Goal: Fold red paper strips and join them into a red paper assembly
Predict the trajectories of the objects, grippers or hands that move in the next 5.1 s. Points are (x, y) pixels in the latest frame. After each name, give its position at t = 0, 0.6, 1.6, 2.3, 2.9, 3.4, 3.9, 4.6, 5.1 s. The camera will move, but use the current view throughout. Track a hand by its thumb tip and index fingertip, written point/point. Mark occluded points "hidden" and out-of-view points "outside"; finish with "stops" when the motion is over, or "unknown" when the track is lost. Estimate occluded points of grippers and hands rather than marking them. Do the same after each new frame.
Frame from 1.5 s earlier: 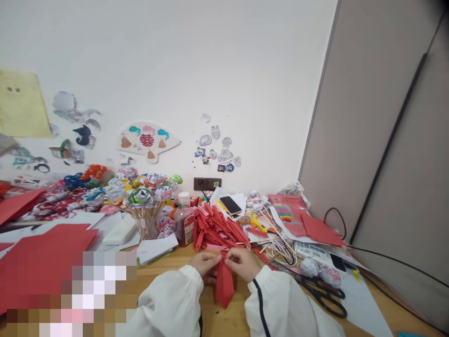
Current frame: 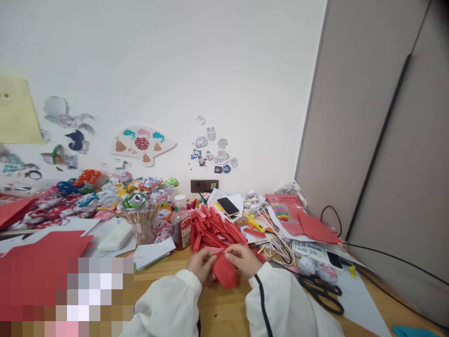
red paper strip: (224, 269) (221, 254) (222, 255) (223, 263) (224, 264) (223, 266) (225, 265) (224, 263) (222, 257)
left hand: (219, 255)/(213, 261) (216, 251)/(209, 255) (214, 246)/(214, 250) (222, 257)/(218, 261) (221, 255)/(216, 262) (219, 260)/(215, 267) (221, 261)/(220, 265) (224, 274)/(218, 280) (225, 263)/(216, 265)
right hand: (227, 258)/(225, 258) (229, 250)/(228, 248) (233, 249)/(227, 248) (226, 260)/(223, 259) (226, 260)/(226, 261) (227, 261)/(226, 264) (232, 254)/(232, 258) (232, 248)/(231, 254) (228, 252)/(226, 248)

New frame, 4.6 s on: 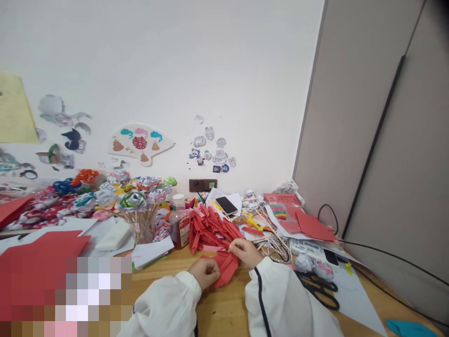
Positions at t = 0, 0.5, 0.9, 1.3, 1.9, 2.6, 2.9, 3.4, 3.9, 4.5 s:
red paper strip: (222, 262) (221, 256) (215, 255) (216, 256) (220, 248) (220, 251) (219, 252) (219, 255) stops
left hand: (222, 273)/(217, 279) (224, 262)/(214, 264) (223, 260)/(217, 262) (213, 247)/(209, 246) (212, 248)/(212, 244) (212, 246)/(209, 249) (216, 251)/(213, 252) (219, 256)/(214, 256) (221, 257)/(216, 259) (217, 251)/(212, 254)
right hand: (230, 247)/(230, 252) (227, 251)/(225, 247) (221, 259)/(222, 262) (224, 258)/(225, 261) (232, 246)/(228, 243) (231, 248)/(227, 247) (229, 250)/(224, 248) (222, 262)/(220, 259) (222, 262)/(222, 264) (226, 255)/(223, 256)

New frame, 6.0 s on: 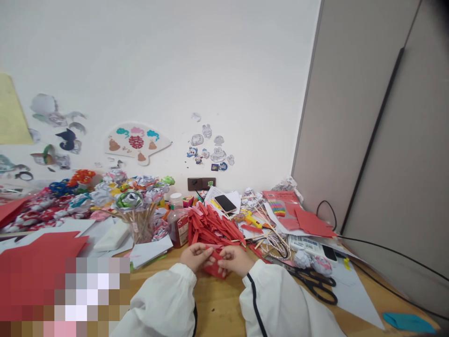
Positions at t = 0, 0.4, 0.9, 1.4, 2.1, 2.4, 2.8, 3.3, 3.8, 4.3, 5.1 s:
red paper strip: (216, 255) (215, 254) (211, 252) (212, 250) (212, 251) (214, 254) (212, 250) (219, 235) hidden hidden hidden
stack of small red paper sheets: (215, 270) (215, 270) (215, 270) (215, 270) (215, 270) (215, 270) (215, 270) (215, 270) (213, 257) (215, 263) (216, 260)
left hand: (213, 248)/(209, 249) (212, 246)/(206, 251) (205, 241)/(202, 247) (204, 239)/(202, 241) (211, 245)/(208, 248) (218, 251)/(213, 254) (207, 242)/(206, 252) (202, 242)/(202, 247) (217, 274)/(219, 261) (226, 290)/(224, 265) (223, 288)/(221, 262)
right hand: (218, 263)/(220, 261) (218, 259)/(222, 263) (218, 257)/(217, 265) (221, 249)/(220, 264) (221, 252)/(220, 262) (218, 255)/(219, 265) (218, 255)/(218, 265) (218, 230)/(219, 240) (222, 244)/(229, 221) (231, 231)/(228, 222) (233, 214)/(231, 210)

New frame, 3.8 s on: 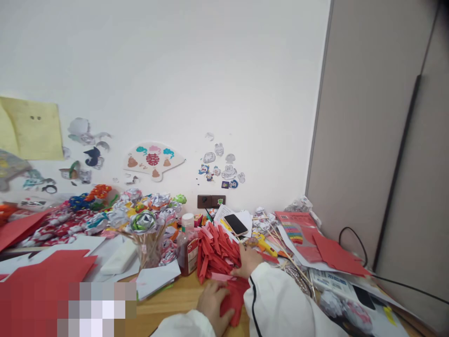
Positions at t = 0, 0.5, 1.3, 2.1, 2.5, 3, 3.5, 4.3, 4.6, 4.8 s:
red paper strip: hidden hidden hidden (228, 293) (229, 296) (230, 289) (225, 276) (231, 296) stops
stack of small red paper sheets: (233, 299) (233, 304) (235, 302) (230, 306) (230, 309) (233, 313) (249, 320) stops
left hand: (229, 313)/(231, 295) (238, 335)/(236, 301) (236, 333)/(233, 297) (223, 285)/(223, 289) (219, 276)/(216, 279) (218, 271)/(218, 275) (219, 273)/(224, 274) (236, 292)/(234, 296) (237, 293)/(232, 300) (237, 292)/(231, 299)
right hand: (234, 273)/(241, 245) (244, 258)/(240, 247) (247, 239)/(244, 233) unknown

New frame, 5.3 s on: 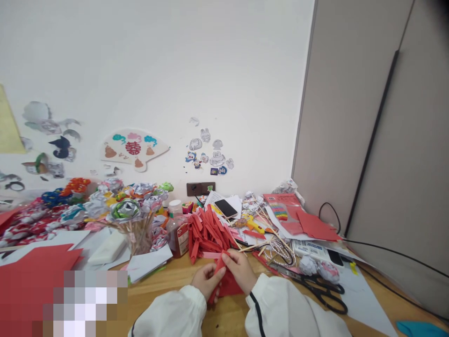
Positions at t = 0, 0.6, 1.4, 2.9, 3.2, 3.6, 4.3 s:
left hand: (225, 265)/(220, 278) (223, 264)/(222, 277) (224, 264)/(223, 277) (225, 268)/(221, 278) (225, 268)/(221, 279) (227, 271)/(219, 282) (227, 269)/(230, 262)
right hand: (225, 255)/(226, 266) (226, 254)/(225, 268) (225, 256)/(224, 269) (229, 253)/(230, 264) (225, 261)/(225, 265) (239, 242)/(237, 250) (223, 265)/(222, 272)

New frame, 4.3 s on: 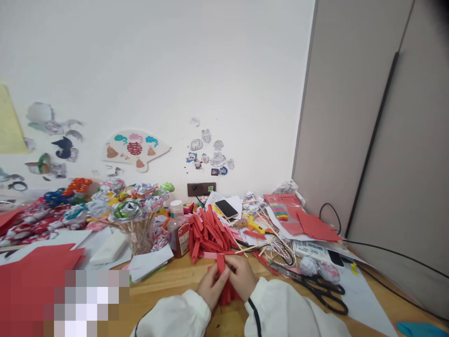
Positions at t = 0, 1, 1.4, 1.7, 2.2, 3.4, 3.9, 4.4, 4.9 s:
red paper strip: (222, 274) (221, 273) (220, 280) (220, 278) (221, 285) (217, 283) (220, 283) (227, 288) (233, 289)
left hand: (228, 268)/(230, 262) (225, 267)/(228, 261) (224, 264)/(226, 268) (223, 265)/(224, 268) (224, 267)/(227, 270) (221, 265)/(223, 264) (222, 267)/(225, 268) (219, 258)/(224, 268) (224, 269)/(220, 272)
right hand: (224, 265)/(222, 272) (229, 254)/(225, 261) (230, 252)/(227, 262) (227, 256)/(224, 263) (223, 261)/(227, 267) (224, 270)/(224, 265) (225, 262)/(227, 269) (227, 264)/(225, 267) (227, 263)/(222, 261)

